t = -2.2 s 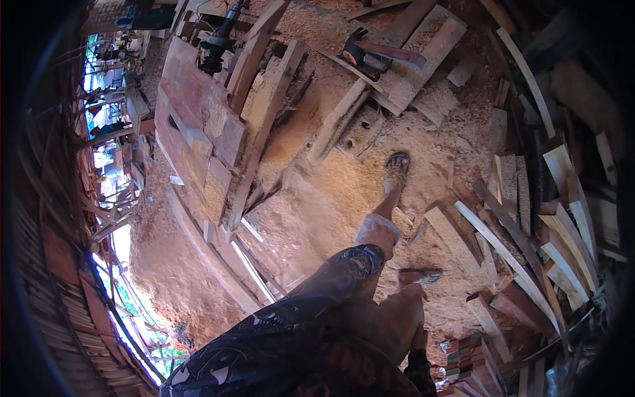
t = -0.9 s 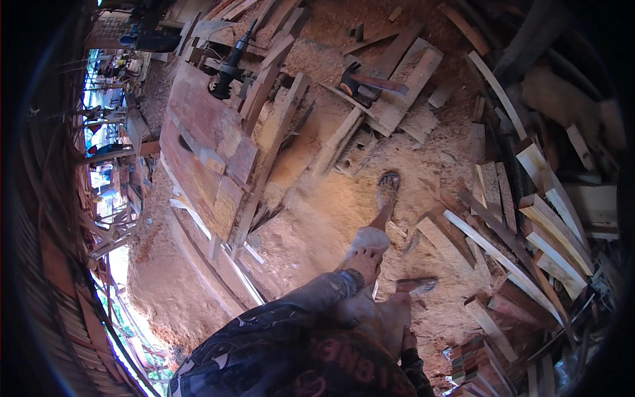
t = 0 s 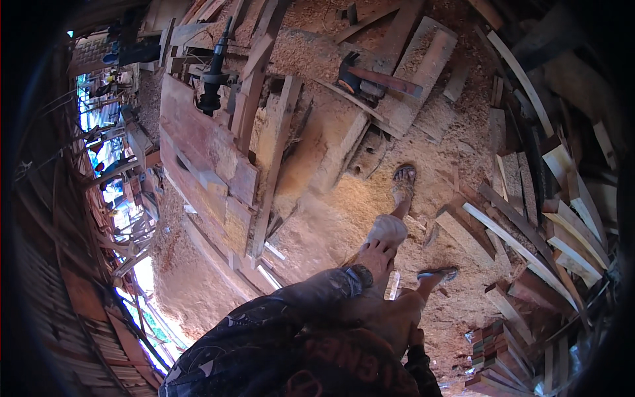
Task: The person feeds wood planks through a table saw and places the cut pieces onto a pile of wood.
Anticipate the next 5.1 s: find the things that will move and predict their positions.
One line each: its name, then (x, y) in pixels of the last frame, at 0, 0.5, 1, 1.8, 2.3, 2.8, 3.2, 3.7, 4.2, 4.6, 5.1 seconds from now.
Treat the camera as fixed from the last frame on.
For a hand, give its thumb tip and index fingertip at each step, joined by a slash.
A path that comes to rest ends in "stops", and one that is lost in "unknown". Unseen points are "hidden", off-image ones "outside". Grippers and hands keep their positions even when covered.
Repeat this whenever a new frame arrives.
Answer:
right hand: (412, 322)/(411, 325) (409, 321)/(412, 331) (412, 320)/(411, 332) (447, 332)/(443, 336) (448, 330)/(444, 332) (444, 327)/(441, 331) (439, 327)/(438, 329) (437, 327)/(436, 331) (436, 327)/(434, 330) (435, 326)/(433, 330) (429, 328)/(425, 331)

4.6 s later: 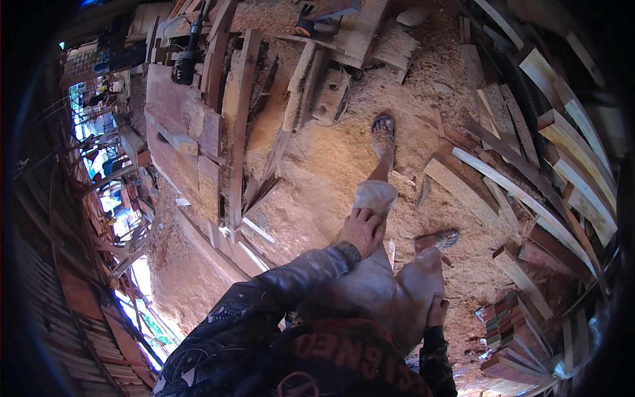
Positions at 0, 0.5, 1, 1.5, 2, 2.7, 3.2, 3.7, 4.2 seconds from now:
reddish-brown wooden plank: (524, 282) (524, 282) (524, 282) (524, 282) (524, 280) (539, 308) (518, 284) (497, 264) hidden
left hand: (380, 228)/(379, 219) (379, 229)/(378, 220) (378, 203)/(376, 195) (382, 253)/(381, 243) (388, 261)/(381, 254) (438, 268)/(433, 259) (315, 264)/(311, 262) (337, 293)/(334, 294) (384, 289)/(380, 285)
right hand: (439, 293)/(437, 300) (432, 297)/(428, 302) (428, 293)/(422, 294) (481, 266)/(479, 274) (508, 257)/(502, 262) (514, 331)/(508, 325) (494, 265)/(485, 277) (507, 259)/(502, 255) (553, 320)/(549, 313)

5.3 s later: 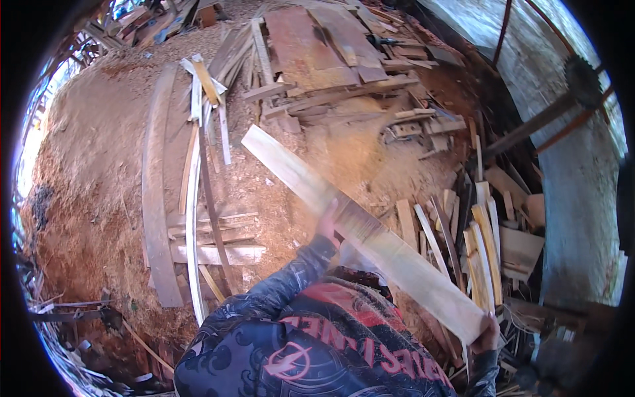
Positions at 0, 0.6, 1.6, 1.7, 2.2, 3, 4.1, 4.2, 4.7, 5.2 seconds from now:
reddish-brown wooden plank: (362, 230) (359, 138) (362, 113) (363, 114) (361, 106) (355, 92) (352, 79) (352, 77) (348, 70) (345, 63)
left hand: (335, 200)/(348, 200) (366, 122)/(352, 123) (363, 103)/(352, 105) (360, 101)/(349, 103) (357, 93)/(344, 92) (355, 83)/(343, 83) (366, 91)/(353, 75) (368, 92)/(355, 76) (364, 86)/(352, 70) (359, 80)/(348, 65)
right hand: (496, 312)/(474, 308) (442, 239)/(431, 239) (414, 217)/(407, 214) (412, 217)/(405, 214) (406, 208)/(398, 207) (402, 197)/(393, 196) (393, 176)/(389, 177) (394, 169)/(388, 172) (384, 160)/(381, 164) (390, 149)/(379, 146)

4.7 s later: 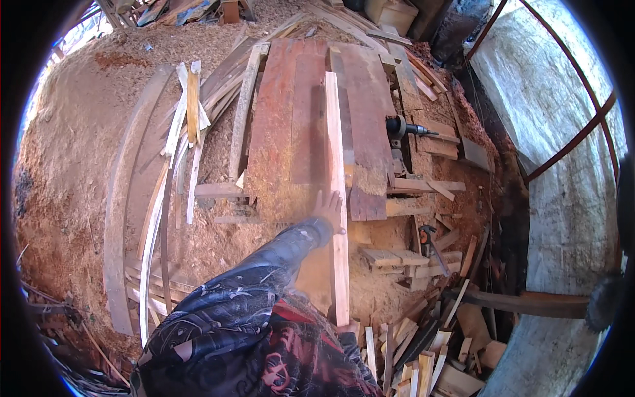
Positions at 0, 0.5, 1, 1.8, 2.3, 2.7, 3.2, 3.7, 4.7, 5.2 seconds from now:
reddish-brown wooden plank: (337, 187) (337, 176) (337, 165) (335, 154) (334, 143) (333, 135) (334, 136) (333, 132) (331, 113) (332, 107)
left hand: (345, 231)/(340, 197) (343, 216)/(339, 183) unknown
right hand: (337, 313)/(335, 309) (349, 303)/(339, 293) (340, 288)/(336, 283) (332, 274)/(331, 275) (327, 259)/(328, 263) (345, 253)/(334, 249) (344, 249)/(348, 224) (347, 239)/(344, 213) (342, 220)/(343, 189) (338, 204)/(342, 173)

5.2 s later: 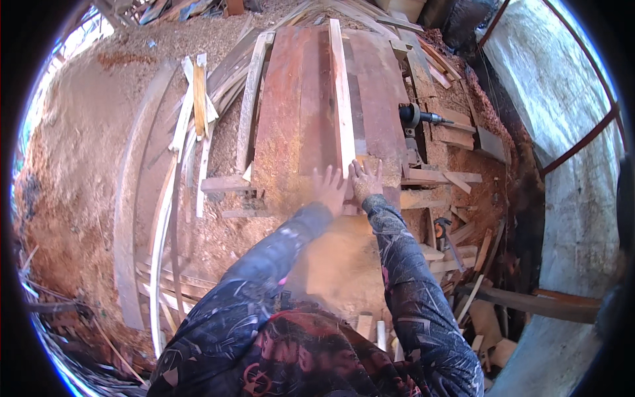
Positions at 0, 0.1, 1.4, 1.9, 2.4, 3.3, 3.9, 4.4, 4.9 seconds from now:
reddish-brown wooden plank: (341, 94) (342, 92) (333, 43) (331, 31) (317, 14) (353, 330) (479, 370) (356, 290) (338, 269)
left hand: (343, 199)/(342, 182) (314, 225)/(309, 204) (246, 249)/(239, 250) (232, 270)/(234, 266) (243, 231)/(243, 228) (275, 223)/(306, 212) (431, 382)/(449, 347) (347, 312)/(365, 308) (338, 252)/(334, 242)
right hand: (350, 196)/(353, 164) (349, 189)/(353, 158) (352, 92)/(348, 73) (345, 54)/(347, 46) (322, 18)/(331, 17) outside outside (373, 385)/(366, 379) (351, 372)/(345, 368)

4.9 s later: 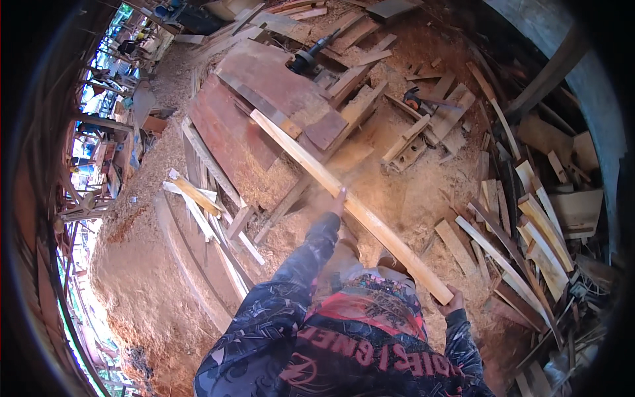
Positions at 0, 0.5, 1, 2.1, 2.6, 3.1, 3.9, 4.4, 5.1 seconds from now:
reddish-brown wooden plank: (352, 204) (337, 191) (312, 169) (279, 129) (263, 117) (254, 113) (242, 115) (233, 109) (224, 102)
left hand: (341, 193)/(335, 189) (325, 173)/(321, 174) (300, 154)/(288, 155) (294, 246)/(289, 246) (297, 256)/(295, 259) (295, 253)/(293, 255) (322, 290)/(322, 292) (327, 285)/(328, 287) (320, 272)/(321, 274)
right hand: (448, 284)/(440, 283) (434, 271)/(425, 268) (401, 241)/(392, 238) (363, 187)/(349, 193) (338, 166)/(327, 171) (322, 148)/(325, 148) (307, 156)/(295, 133) (294, 136)/(283, 122) (273, 121)/(266, 109)

